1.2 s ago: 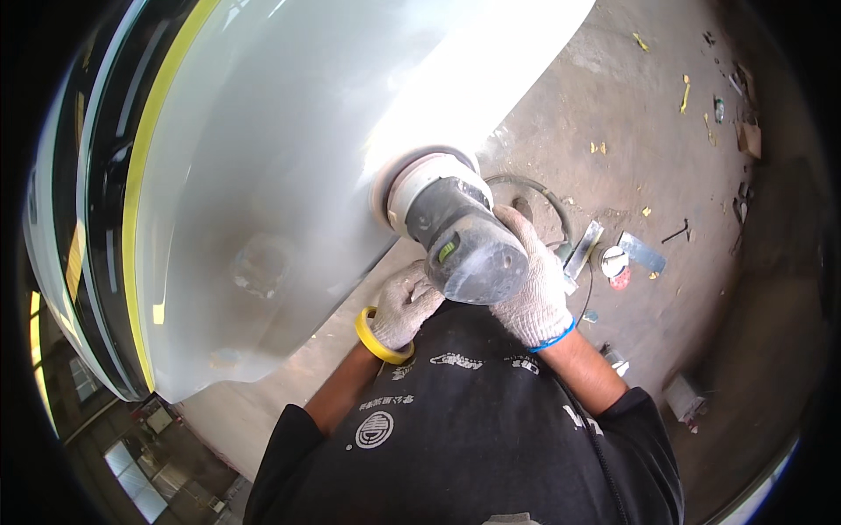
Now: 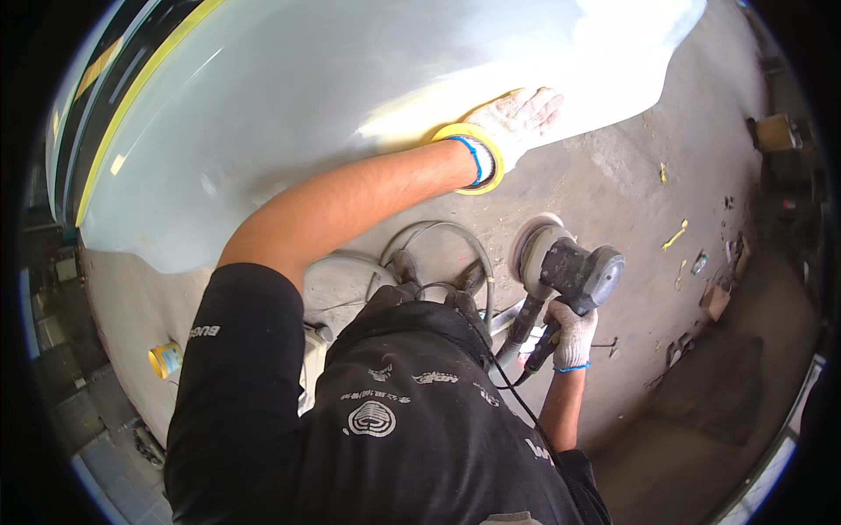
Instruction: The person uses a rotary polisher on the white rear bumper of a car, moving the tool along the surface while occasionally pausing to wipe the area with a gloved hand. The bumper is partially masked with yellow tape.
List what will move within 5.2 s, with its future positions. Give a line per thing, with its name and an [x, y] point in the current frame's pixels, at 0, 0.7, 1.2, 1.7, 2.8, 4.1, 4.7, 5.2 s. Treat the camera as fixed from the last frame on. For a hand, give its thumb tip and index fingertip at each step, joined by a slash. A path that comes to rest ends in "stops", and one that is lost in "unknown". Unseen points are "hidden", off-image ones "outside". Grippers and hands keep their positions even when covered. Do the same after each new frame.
gray and black rotary polisher: [566, 266] [559, 222] [591, 195] [467, 226] [484, 224] [433, 222] [631, 159] [414, 212]
left hand: [514, 142]/[552, 109] [344, 227]/[365, 203] [321, 233]/[341, 216] [329, 227]/[347, 211] [318, 228]/[332, 215] [305, 235]/[312, 223] [467, 180]/[506, 131] [323, 240]/[342, 227]
right hand: [555, 306]/[563, 297] [547, 280]/[573, 253] [579, 240]/[594, 231] [471, 283]/[495, 237] [494, 269]/[509, 235] [437, 279]/[477, 230] [621, 196]/[619, 201] [415, 273]/[460, 222]

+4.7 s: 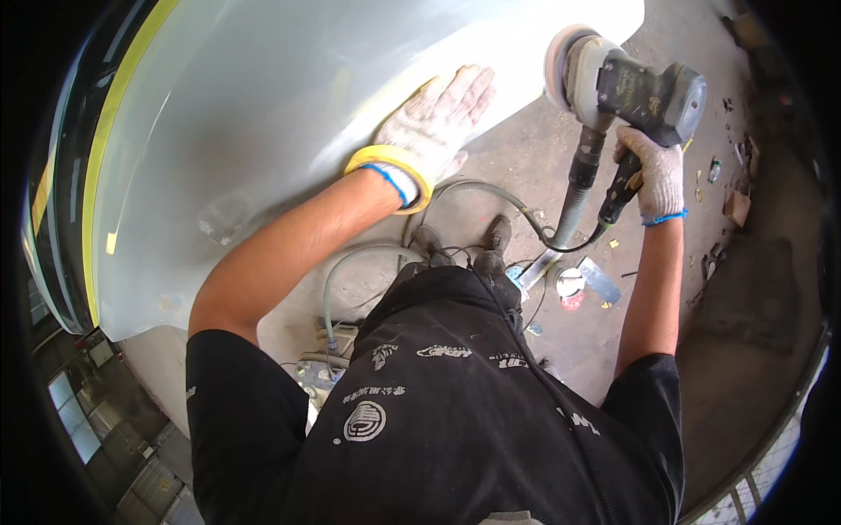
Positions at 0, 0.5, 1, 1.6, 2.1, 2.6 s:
gray and black rotary polisher: [622, 87] [416, 204] [488, 168] [453, 182] [596, 100] [407, 211]
left hand: [460, 151]/[484, 92] [336, 254]/[351, 236] [336, 260]/[351, 241] [333, 265]/[346, 244] [384, 192]/[399, 149] [340, 258]/[354, 245]
right hand: [622, 129]/[621, 133] [436, 264]/[466, 201] [493, 234]/[519, 188] [459, 246]/[495, 189] [594, 152]/[597, 154] [429, 267]/[454, 206]

